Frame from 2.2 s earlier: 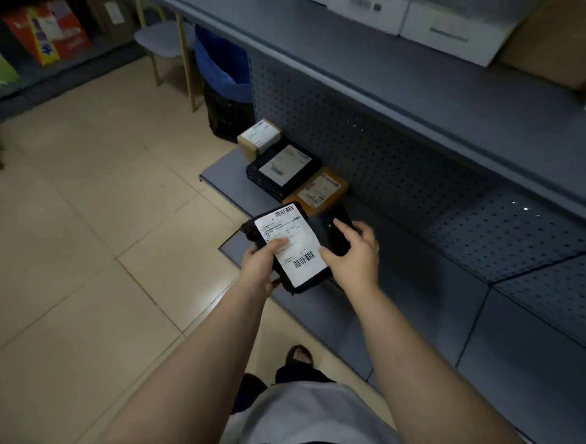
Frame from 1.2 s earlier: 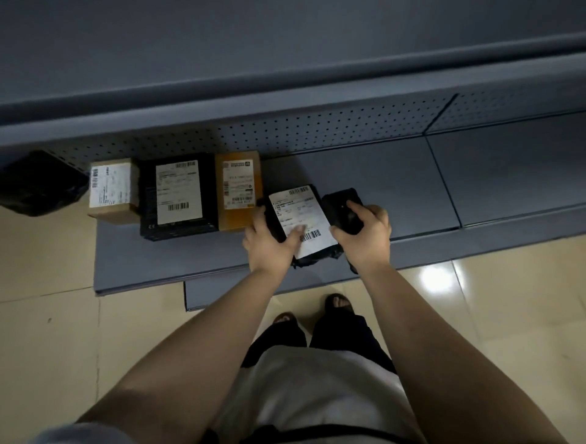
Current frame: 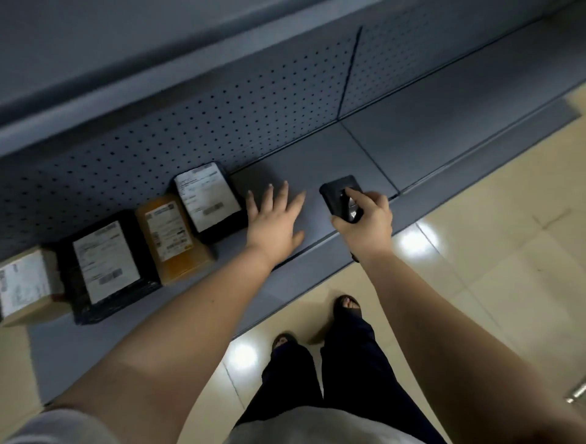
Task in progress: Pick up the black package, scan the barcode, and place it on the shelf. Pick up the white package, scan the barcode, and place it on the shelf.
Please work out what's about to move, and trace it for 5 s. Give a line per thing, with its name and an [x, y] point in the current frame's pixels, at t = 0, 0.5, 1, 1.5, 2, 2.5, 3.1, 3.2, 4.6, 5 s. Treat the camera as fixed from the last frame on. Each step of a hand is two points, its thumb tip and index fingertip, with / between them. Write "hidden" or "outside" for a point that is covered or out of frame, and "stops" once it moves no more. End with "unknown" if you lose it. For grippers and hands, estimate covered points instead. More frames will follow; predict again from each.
black handheld barcode scanner: [344, 200] outside outside outside outside outside outside outside outside outside
left hand: [304, 229]/[300, 189] [583, 192]/[575, 152] outside outside outside outside outside outside outside outside
right hand: [332, 215]/[346, 190] outside outside outside outside outside outside outside outside outside

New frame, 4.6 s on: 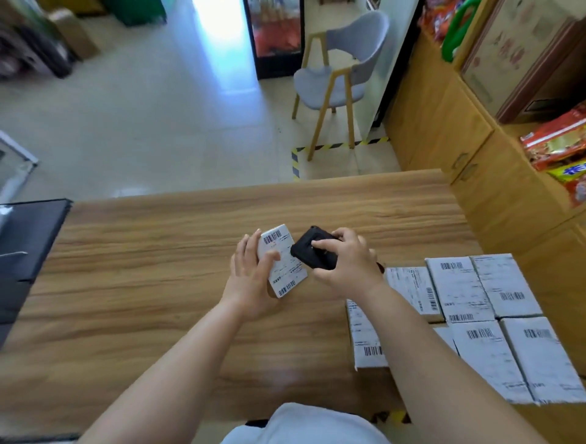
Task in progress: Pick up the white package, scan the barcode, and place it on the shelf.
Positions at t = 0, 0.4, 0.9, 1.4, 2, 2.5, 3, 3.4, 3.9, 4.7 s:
black handheld barcode scanner: [317, 249] [306, 254] [296, 255] [112, 359] outside outside outside outside outside outside
small cardboard box with two-barcode white label: [280, 261] [261, 256] [233, 264] [59, 435] outside outside hidden hidden hidden outside
left hand: [282, 294]/[276, 254] [258, 297]/[258, 252] [249, 302]/[224, 258] [122, 408]/[36, 432] outside outside unknown
right hand: [313, 268]/[312, 241] [309, 271]/[299, 246] [295, 278]/[289, 247] [117, 387]/[102, 351] outside outside outside outside outside outside

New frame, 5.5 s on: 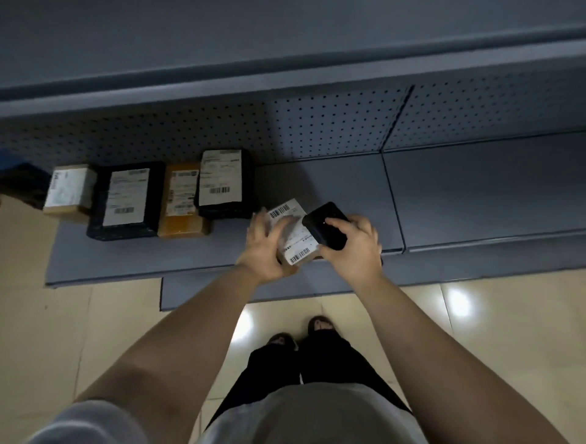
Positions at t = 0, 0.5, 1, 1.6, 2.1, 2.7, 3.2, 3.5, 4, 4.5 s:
black handheld barcode scanner: [327, 226] [316, 213] [313, 199] [458, 237] outside hidden hidden hidden hidden outside
small cardboard box with two-barcode white label: [292, 233] [280, 213] [264, 167] [267, 177] stops
left hand: [300, 271]/[291, 216] [300, 262]/[300, 222] [288, 220]/[290, 177] [392, 244]/[412, 215] outside unknown
right hand: [320, 245]/[325, 217] [305, 229]/[317, 207] [301, 212]/[315, 193] [439, 247]/[463, 230] outside unknown

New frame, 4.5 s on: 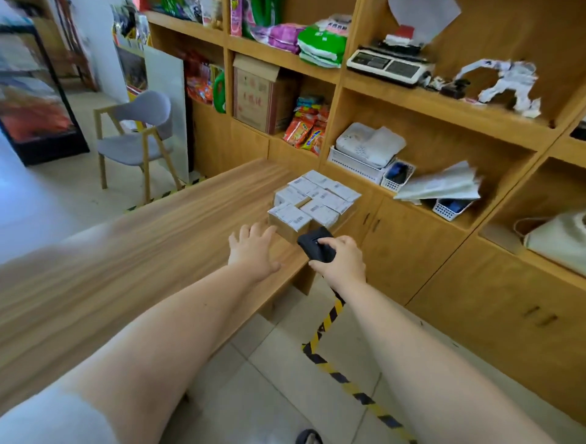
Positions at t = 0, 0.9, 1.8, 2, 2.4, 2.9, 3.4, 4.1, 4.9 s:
black handheld barcode scanner: [318, 245] [310, 194] [260, 166] [250, 156] [246, 161] [194, 226] outside hidden hidden
small cardboard box with white label top: [289, 221] [294, 218] [227, 178] [204, 164] [197, 169] [176, 276] hidden hidden hidden
left hand: [284, 262]/[274, 224] [285, 226]/[294, 206] [214, 186]/[208, 163] [195, 175]/[184, 147] [191, 184]/[172, 152] [207, 271]/[170, 309] unknown
right hand: [310, 259]/[317, 240] [307, 202]/[309, 192] [265, 176]/[254, 163] [256, 164]/[242, 154] [255, 168]/[239, 160] [207, 237]/[182, 225] outside unknown

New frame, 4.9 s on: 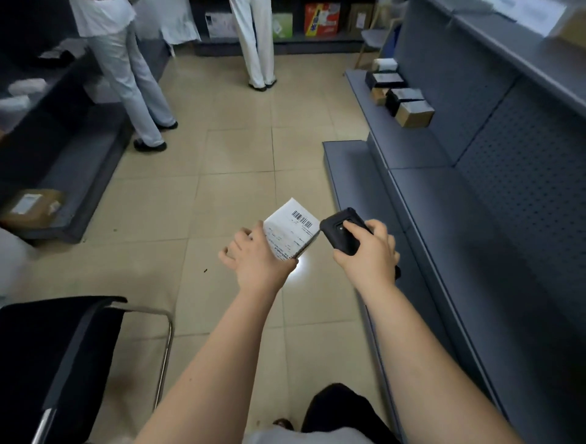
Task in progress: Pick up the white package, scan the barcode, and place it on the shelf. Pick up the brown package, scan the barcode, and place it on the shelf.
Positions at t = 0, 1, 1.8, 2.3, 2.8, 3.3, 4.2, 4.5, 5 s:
black handheld barcode scanner: [346, 232] [374, 84] [405, 118] [401, 125] [418, 121] [416, 138] [463, 362] outside hidden
small cardboard box with white label top: [289, 230] [349, 80] [395, 107] [403, 106] [425, 104] [424, 101] hidden hidden hidden
left hand: [295, 256]/[262, 226] [348, 96]/[337, 83] [392, 126]/[383, 108] [374, 137]/[396, 122] [400, 131]/[421, 121] [404, 139]/[424, 137] [488, 323]/[546, 340] outside unknown
right hand: [338, 250]/[345, 221] [365, 89]/[378, 82] [394, 116]/[410, 117] [392, 123]/[406, 127] [409, 120]/[424, 122] [407, 135]/[423, 140] [448, 334]/[480, 383] outside unknown

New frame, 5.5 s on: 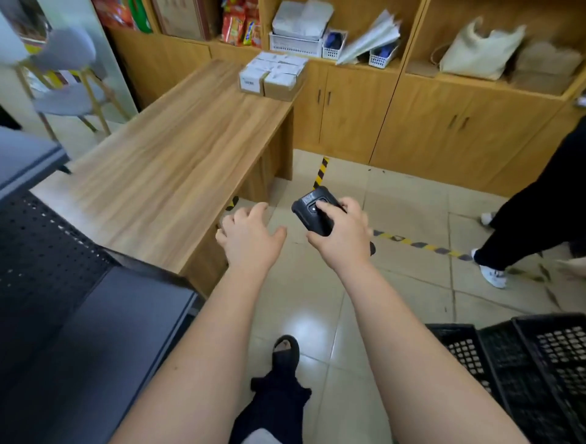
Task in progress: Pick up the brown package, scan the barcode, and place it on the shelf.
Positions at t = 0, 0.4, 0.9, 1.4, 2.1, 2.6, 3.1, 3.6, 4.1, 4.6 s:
black handheld barcode scanner: [319, 211] [311, 106] [295, 65] [272, 48] [240, 51] [233, 45] [234, 44] [232, 69] [233, 148] [260, 301]
small brown box with white label: [254, 80] [254, 80] [254, 80] [255, 73] [235, 84] [203, 66] [209, 71] [214, 111] [253, 205] [302, 339]
left hand: [283, 224]/[263, 203] [288, 115]/[272, 107] [276, 71]/[260, 68] [261, 67]/[243, 65] [249, 80]/[219, 71] [222, 69]/[194, 44] [231, 72]/[199, 50] [238, 106]/[203, 89] [266, 176]/[256, 199] [288, 291]/[326, 353]
right hand: [308, 232]/[317, 202] [306, 118]/[311, 99] [294, 72]/[293, 61] [271, 54]/[270, 45] [245, 56]/[236, 51] [240, 48]/[226, 46] [243, 48]/[228, 44] [241, 71]/[226, 72] [249, 151]/[221, 149] [277, 291]/[249, 314]

